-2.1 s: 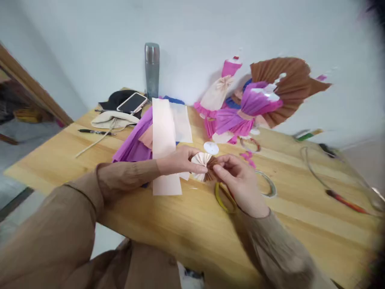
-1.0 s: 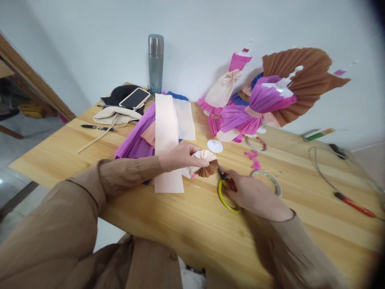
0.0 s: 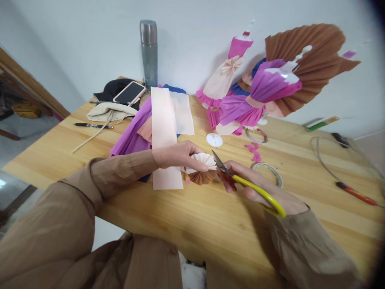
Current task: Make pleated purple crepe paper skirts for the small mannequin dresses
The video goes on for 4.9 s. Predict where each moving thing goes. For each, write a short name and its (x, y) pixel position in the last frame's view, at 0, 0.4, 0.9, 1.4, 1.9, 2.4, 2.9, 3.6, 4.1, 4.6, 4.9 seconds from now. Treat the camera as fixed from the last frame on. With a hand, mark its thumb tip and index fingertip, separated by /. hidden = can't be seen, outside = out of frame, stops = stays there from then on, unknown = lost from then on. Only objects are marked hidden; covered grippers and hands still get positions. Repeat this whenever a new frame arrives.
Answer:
cream and brown pleated paper rosette: (202, 169) (202, 171) (202, 171) (201, 172) (201, 173) (202, 171) (202, 171) (222, 149) (231, 139) (234, 137) (237, 135)
yellow and red handled scissors: (239, 180) (238, 180) (237, 180) (237, 180) (239, 181) (240, 174) (228, 184) stops
left hand: (212, 174)/(204, 173) (211, 175)/(203, 174) (210, 175)/(205, 173) (210, 175)/(205, 173) (209, 179)/(205, 176) (210, 177)/(202, 173) (212, 178)/(208, 175) (211, 136)/(206, 150) (222, 149)/(218, 142) (249, 145)/(235, 144) (241, 141)/(232, 138)
right hand: (247, 191)/(224, 182) (245, 192)/(225, 182) (239, 191)/(228, 184) (234, 191)/(228, 184) (232, 191)/(227, 183) (226, 180)/(229, 178) (217, 172)/(212, 159) (223, 154)/(234, 138) (231, 144)/(243, 128) (233, 144)/(246, 128) (236, 141)/(250, 125)

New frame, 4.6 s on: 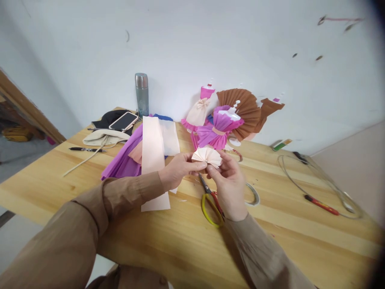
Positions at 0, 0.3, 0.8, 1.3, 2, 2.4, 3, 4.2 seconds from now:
cream and brown pleated paper rosette: (206, 159) (209, 157) (213, 133) (213, 137) (213, 139) (212, 134) (217, 135) (217, 133)
left hand: (213, 165)/(209, 165) (210, 162)/(206, 160) (210, 135)/(211, 135) (212, 139)/(213, 138) (208, 141)/(210, 139) (206, 136)/(207, 135) (212, 134)/(211, 135) (214, 135)/(218, 122)
right hand: (207, 165)/(216, 152) (208, 162)/(218, 150) (231, 142)/(237, 134) (223, 145)/(229, 141) (222, 146)/(229, 141) (221, 146)/(230, 139) (218, 146)/(222, 133) (219, 138)/(222, 140)

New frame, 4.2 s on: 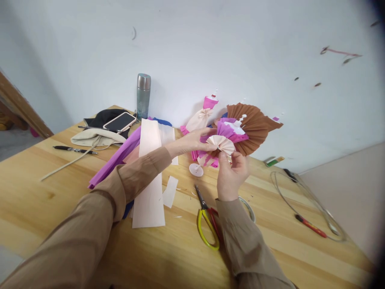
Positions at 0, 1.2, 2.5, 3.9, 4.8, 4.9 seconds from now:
left hand: (217, 148)/(221, 135) (222, 148)/(217, 143) (220, 146)/(216, 142) (220, 147)/(219, 142) (220, 148)/(221, 133) (220, 148)/(220, 131)
right hand: (222, 152)/(224, 154) (220, 148)/(225, 142) (220, 146)/(221, 145) (225, 145)/(223, 147) stops

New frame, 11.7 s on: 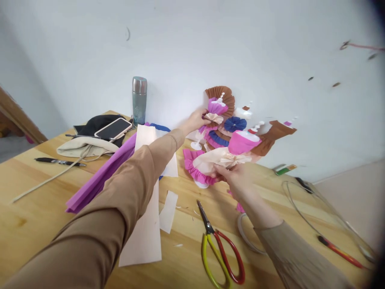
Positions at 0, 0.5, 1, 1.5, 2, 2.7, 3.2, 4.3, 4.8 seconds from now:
mannequin in cream and pink dress: (220, 158) (218, 158) (216, 158) stops
right hand: (210, 164)/(213, 166) (208, 167)/(212, 170) (206, 166)/(209, 169) (206, 166)/(209, 169) (206, 166)/(209, 168) (203, 161)/(208, 161) (203, 162)/(208, 160) (243, 153)/(241, 153) unknown

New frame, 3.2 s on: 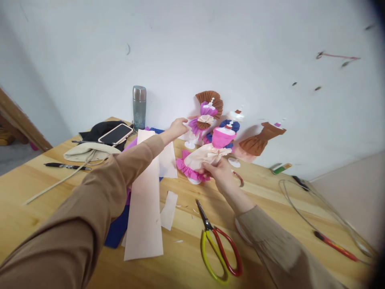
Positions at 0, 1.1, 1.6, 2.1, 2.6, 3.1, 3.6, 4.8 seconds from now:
right hand: (200, 162)/(205, 161) (239, 154)/(238, 153) unknown

